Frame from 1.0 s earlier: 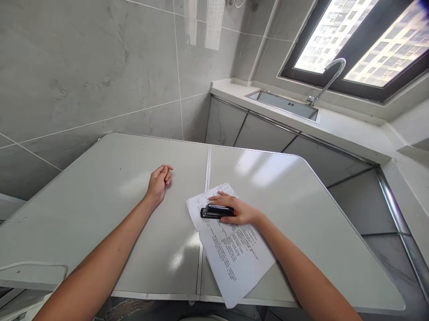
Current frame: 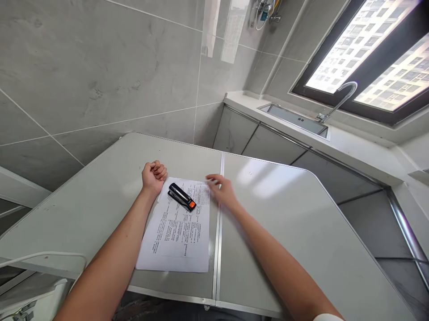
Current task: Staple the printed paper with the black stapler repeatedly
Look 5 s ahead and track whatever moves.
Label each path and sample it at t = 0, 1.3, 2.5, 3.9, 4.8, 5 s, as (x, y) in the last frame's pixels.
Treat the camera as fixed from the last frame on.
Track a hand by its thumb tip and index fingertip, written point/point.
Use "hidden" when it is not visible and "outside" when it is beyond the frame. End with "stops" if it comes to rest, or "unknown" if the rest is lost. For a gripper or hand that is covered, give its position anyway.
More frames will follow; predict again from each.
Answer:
left hand: (157, 165)/(152, 171) (158, 163)/(154, 171) (163, 166)/(157, 171) (167, 167)/(161, 172) stops
right hand: (210, 184)/(206, 179) (191, 167)/(192, 161) (266, 191)/(276, 196) stops

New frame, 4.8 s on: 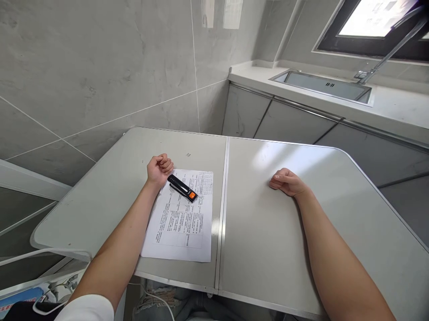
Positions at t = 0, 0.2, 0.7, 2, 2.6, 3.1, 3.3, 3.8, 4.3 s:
black stapler with orange button: (182, 188) (182, 188) (182, 188) (182, 188) (204, 190) (220, 189) (221, 188) (222, 183) (222, 182)
printed white paper: (181, 214) (181, 214) (181, 214) (180, 215) (206, 217) (222, 217) stops
left hand: (164, 159)/(158, 164) (164, 159)/(158, 164) (163, 159)/(158, 165) (162, 159)/(158, 165) (163, 159)/(158, 165) (194, 178)/(189, 184) (204, 181)/(205, 182) (211, 192)/(212, 183) (209, 188)/(211, 185)
right hand: (274, 177)/(288, 180) (273, 177)/(288, 180) (253, 175)/(269, 182) (209, 194)/(201, 193) (229, 187)/(222, 187) (247, 188)/(241, 186) (222, 192)/(225, 182) (228, 185)/(222, 178) (245, 177)/(239, 185)

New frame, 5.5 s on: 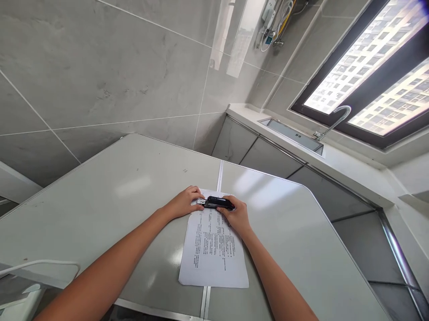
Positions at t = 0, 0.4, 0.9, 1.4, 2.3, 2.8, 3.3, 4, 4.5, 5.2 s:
left hand: (205, 208)/(207, 199) (199, 185)/(205, 186) (202, 192)/(207, 190) (199, 183)/(199, 180) (209, 222)/(215, 211) (187, 176)/(188, 180) (189, 180)/(191, 173) (200, 194)/(199, 192) (205, 197)/(207, 193) (203, 195)/(206, 195)
right hand: (220, 206)/(221, 201) (226, 210)/(217, 202) (219, 210)/(210, 207) (218, 206)/(220, 199) (214, 221)/(207, 223) (256, 194)/(252, 192) (253, 197)/(249, 196) (240, 200)/(238, 197) (220, 206)/(222, 196) (221, 206)/(219, 199)

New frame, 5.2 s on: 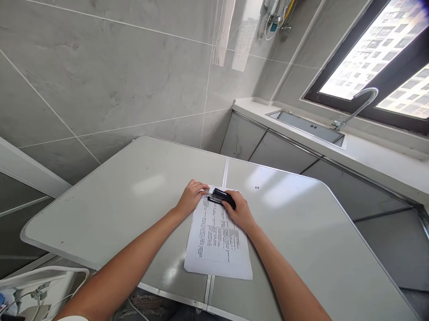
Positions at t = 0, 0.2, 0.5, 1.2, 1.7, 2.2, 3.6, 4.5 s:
black stapler with orange button: (222, 198) (222, 198) (222, 198) (229, 201) (221, 204) (252, 216) (184, 202) (184, 202)
printed white paper: (219, 232) (219, 232) (219, 232) (219, 232) (218, 230) (247, 246) (225, 256) (196, 234)
left hand: (206, 190)/(210, 190) (207, 191)/(210, 191) (209, 194)/(210, 193) (205, 196)/(208, 201) (205, 199)/(200, 198) (200, 185)/(198, 189) (208, 207)/(211, 202) (189, 191)/(190, 190)
right hand: (224, 201)/(223, 194) (224, 201)/(223, 194) (225, 201)/(223, 195) (228, 202)/(227, 196) (220, 206)/(219, 200) (254, 220)/(252, 212) (221, 194)/(218, 182) (199, 172)/(198, 172)

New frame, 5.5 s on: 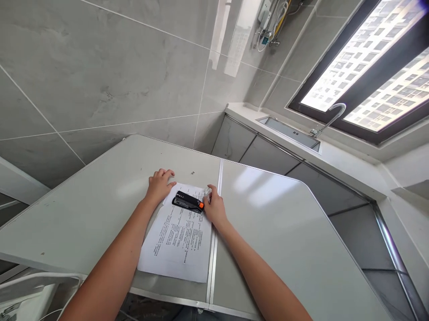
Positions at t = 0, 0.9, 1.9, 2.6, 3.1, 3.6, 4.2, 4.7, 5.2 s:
black stapler with orange button: (188, 202) (188, 202) (220, 209) (222, 213) (220, 210) (217, 207) (224, 198) (220, 204) (219, 204)
printed white paper: (179, 231) (180, 229) (213, 235) (216, 234) stops
left hand: (174, 182)/(174, 177) (170, 180)/(171, 180) (204, 212)/(206, 202) (204, 212)/(203, 206) (204, 213)/(202, 206) (189, 178)/(202, 185) (194, 192)/(195, 189) (206, 198)/(208, 194) (206, 201)/(206, 196)
right hand: (207, 198)/(207, 186) (207, 208)/(204, 201) (221, 212)/(220, 204) (235, 203)/(229, 208) (220, 208)/(221, 197) (222, 208)/(212, 203) (227, 201)/(221, 194) (218, 202)/(222, 190) (226, 203)/(218, 198)

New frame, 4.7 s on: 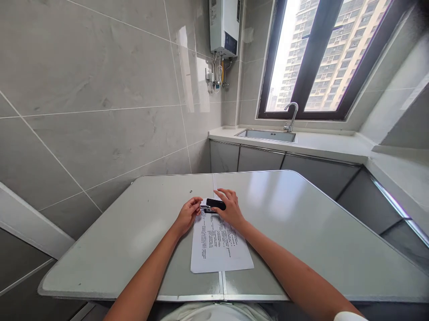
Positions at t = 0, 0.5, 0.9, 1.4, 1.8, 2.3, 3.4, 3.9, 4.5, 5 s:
black stapler with orange button: (215, 206) (213, 206) (218, 207) (218, 207) (218, 207) (217, 207) (216, 207) (215, 206) (211, 211) (237, 215)
printed white paper: (219, 235) (219, 235) (219, 235) (219, 235) (219, 235) (219, 235) (219, 235) (219, 235) (219, 235) (247, 239)
left hand: (201, 204)/(203, 201) (201, 205)/(201, 203) (192, 196)/(194, 194) (186, 203)/(192, 204) (189, 208)/(192, 210) (199, 207)/(201, 207) (201, 207)/(203, 207) (196, 209)/(200, 210) (198, 207)/(195, 206) (197, 206)/(197, 209)
right hand: (214, 206)/(213, 195) (218, 203)/(211, 202) (241, 195)/(240, 198) (245, 189)/(243, 195) (242, 193)/(240, 197) (222, 202)/(220, 201) (217, 209)/(216, 205) (218, 209)/(216, 204) (211, 214)/(210, 207) (238, 219)/(237, 212)

